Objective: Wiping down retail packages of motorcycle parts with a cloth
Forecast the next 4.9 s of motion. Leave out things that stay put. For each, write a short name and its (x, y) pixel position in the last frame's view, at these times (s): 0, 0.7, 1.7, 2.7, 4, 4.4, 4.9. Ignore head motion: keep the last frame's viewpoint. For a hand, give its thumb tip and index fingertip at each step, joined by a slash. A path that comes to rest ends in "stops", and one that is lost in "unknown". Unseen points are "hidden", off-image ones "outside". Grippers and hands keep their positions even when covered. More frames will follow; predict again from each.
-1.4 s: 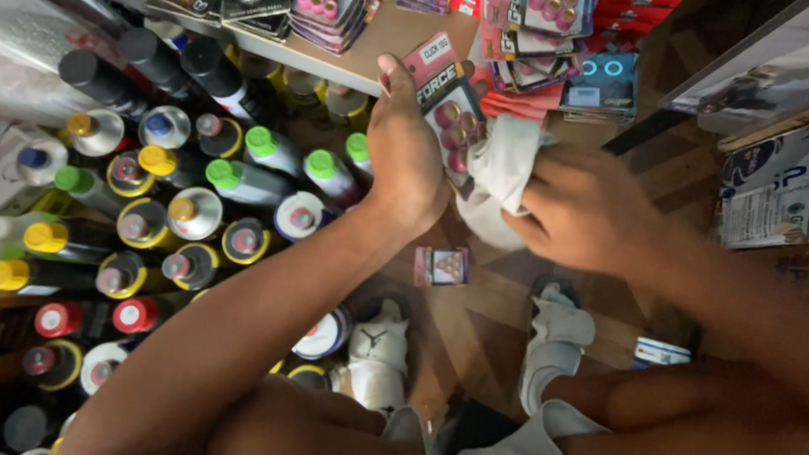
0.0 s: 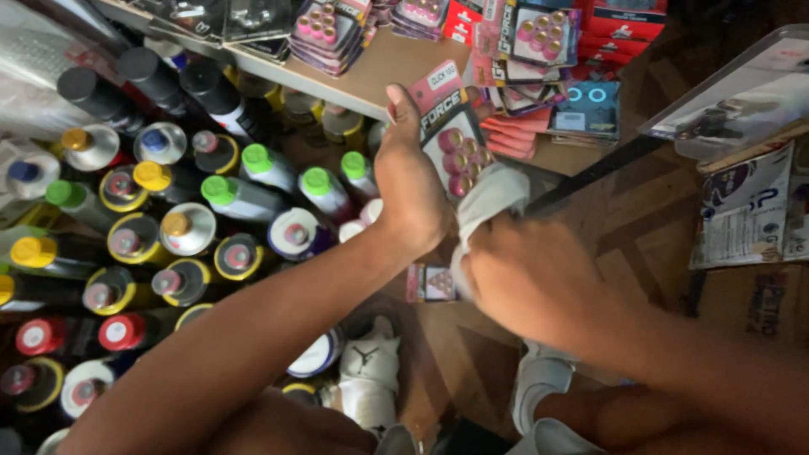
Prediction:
pink G-Force roller package: (453, 136) (454, 105) (437, 146) (483, 180) (455, 269) (480, 275) (480, 275)
white cloth: (488, 209) (469, 175) (477, 236) (474, 271) (630, 337) (624, 335) (608, 330)
left hand: (386, 96)/(436, 106) (404, 73)/(436, 62) (383, 95)/(416, 108) (443, 113)/(483, 119) (455, 205)/(455, 182) (443, 270)/(438, 272) unknown
right hand: (472, 258)/(496, 250) (456, 233)/(476, 202) (483, 167)/(474, 185) (504, 156)/(483, 183) (666, 344)/(685, 332) (642, 365)/(663, 337) (630, 360)/(641, 329)

